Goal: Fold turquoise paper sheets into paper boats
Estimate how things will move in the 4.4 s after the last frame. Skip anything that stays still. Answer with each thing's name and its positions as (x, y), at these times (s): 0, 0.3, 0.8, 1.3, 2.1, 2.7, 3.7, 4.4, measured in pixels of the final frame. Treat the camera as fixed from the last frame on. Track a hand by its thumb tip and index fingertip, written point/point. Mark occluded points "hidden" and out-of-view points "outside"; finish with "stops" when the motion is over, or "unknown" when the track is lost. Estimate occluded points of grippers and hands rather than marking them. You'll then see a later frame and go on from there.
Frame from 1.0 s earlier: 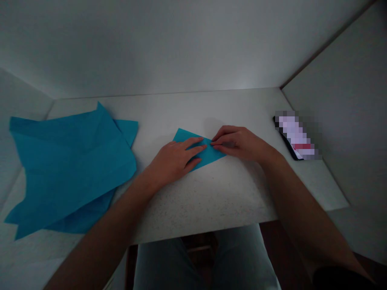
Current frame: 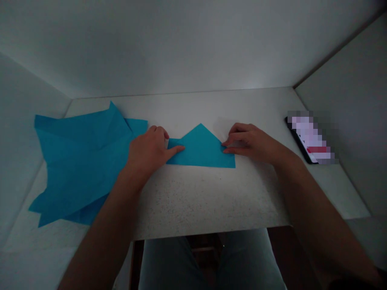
folded turquoise paper: (201, 149) (201, 149) (201, 149) (201, 150) (201, 150) (204, 152) (205, 140) (205, 146)
left hand: (181, 145)/(166, 140) (179, 146)/(168, 137) (176, 147)/(169, 141) (176, 146)/(174, 142) (177, 151)/(172, 147) (178, 149)/(177, 147) (183, 147)/(177, 143) (177, 146)/(177, 147)
right hand: (224, 151)/(223, 148) (224, 151)/(224, 149) (224, 151)/(224, 149) (224, 151)/(224, 149) (223, 148)/(225, 144) (228, 148)/(231, 147) (227, 140)/(228, 139) (229, 140)/(231, 142)

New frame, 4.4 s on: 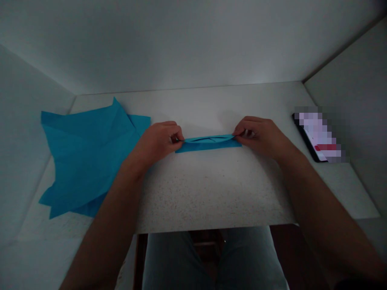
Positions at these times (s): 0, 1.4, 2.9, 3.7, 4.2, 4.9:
folded turquoise paper: (209, 143) (206, 150) (198, 145) (197, 141) (211, 153) (212, 162)
left hand: (180, 142)/(180, 144) (199, 150)/(206, 146) (193, 145)/(202, 142) (205, 153)/(215, 150) (212, 171)/(221, 162) (210, 181)/(221, 156)
right hand: (233, 137)/(235, 139) (230, 158)/(221, 149) (228, 154)/(221, 153) (219, 152)/(218, 138) (225, 136)/(219, 123) (219, 140)/(219, 128)

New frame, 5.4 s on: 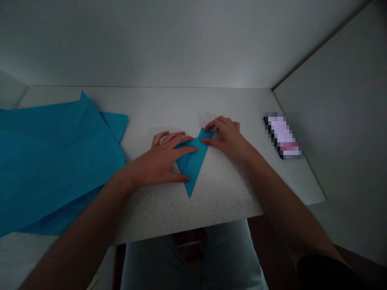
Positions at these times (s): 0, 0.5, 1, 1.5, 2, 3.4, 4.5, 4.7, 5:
folded turquoise paper: (191, 160) (192, 159) (191, 160) (191, 161) (189, 161) (188, 133) (191, 134) (192, 132) (200, 138)
left hand: (187, 179)/(197, 151) (187, 178)/(198, 151) (187, 179)/(197, 151) (187, 178)/(197, 152) (185, 175)/(195, 149) (166, 142)/(166, 141) (174, 134)/(172, 131) (174, 134)/(173, 134) (181, 142)/(179, 141)
right hand: (202, 140)/(204, 131) (202, 139)/(204, 131) (203, 140)/(201, 129) (209, 140)/(205, 142) (212, 148)/(203, 146) (212, 135)/(211, 137) (211, 130)/(214, 132) (210, 133)/(213, 121) (206, 134)/(227, 101)

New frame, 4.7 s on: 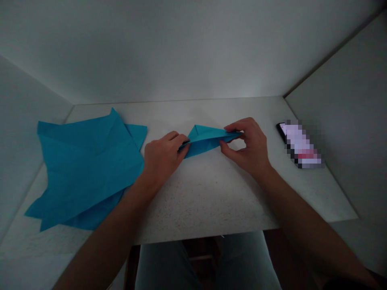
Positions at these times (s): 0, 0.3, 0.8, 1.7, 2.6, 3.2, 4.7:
folded turquoise paper: (204, 140) (212, 146) (198, 150) (207, 150) (202, 150) (200, 155) (203, 158)
left hand: (187, 142)/(186, 142) (193, 149)/(192, 149) (189, 143)/(187, 142) (195, 146)/(194, 137) (185, 145)/(190, 139) (182, 151)/(194, 144) (191, 168)/(192, 159)
right hand: (221, 141)/(224, 131) (217, 142)/(236, 113) (216, 147)/(214, 140) (212, 144)/(208, 139) (219, 145)/(208, 138) (213, 163)/(201, 143) (216, 167)/(214, 160)

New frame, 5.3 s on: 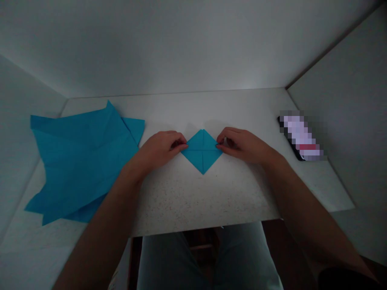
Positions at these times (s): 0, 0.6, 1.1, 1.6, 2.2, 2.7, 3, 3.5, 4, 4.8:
folded turquoise paper: (202, 151) (202, 151) (203, 150) (207, 135) (199, 146) (202, 152) (202, 157) (202, 158) (204, 161) (206, 128)
left hand: (187, 146)/(185, 147) (191, 147)/(195, 144) (193, 149)/(190, 140) (191, 139)/(192, 141) (187, 148)/(183, 138) (188, 154)/(186, 145) (183, 156)/(190, 156) (186, 153)/(183, 151) (188, 156)/(186, 153) (189, 134)/(192, 131)
right hand: (218, 147)/(217, 144) (214, 149)/(207, 144) (213, 147)/(218, 142) (223, 139)/(227, 143) (213, 148)/(214, 139) (214, 150)/(217, 144) (221, 152)/(214, 153) (211, 154)/(207, 148) (211, 160)/(214, 152) (222, 134)/(221, 132)

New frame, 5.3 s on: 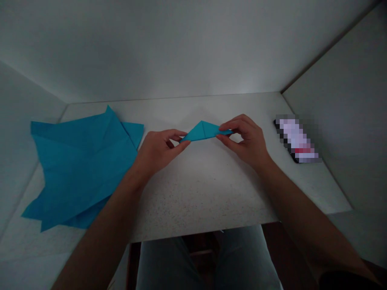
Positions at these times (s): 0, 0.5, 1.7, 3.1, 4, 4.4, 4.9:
folded turquoise paper: (203, 132) (207, 136) (209, 140) (207, 147) (204, 136) (203, 144) (205, 147)
left hand: (189, 143)/(187, 136) (195, 148)/(192, 143) (202, 152)/(205, 139) (199, 147)/(203, 135) (205, 150)/(196, 139) (202, 144)/(200, 141) (199, 137)/(199, 141)
right hand: (217, 136)/(218, 131) (217, 138)/(217, 128) (214, 145)/(216, 120) (212, 142)/(208, 136) (209, 145)/(211, 125) (205, 151)/(208, 144) (208, 140)/(211, 144)

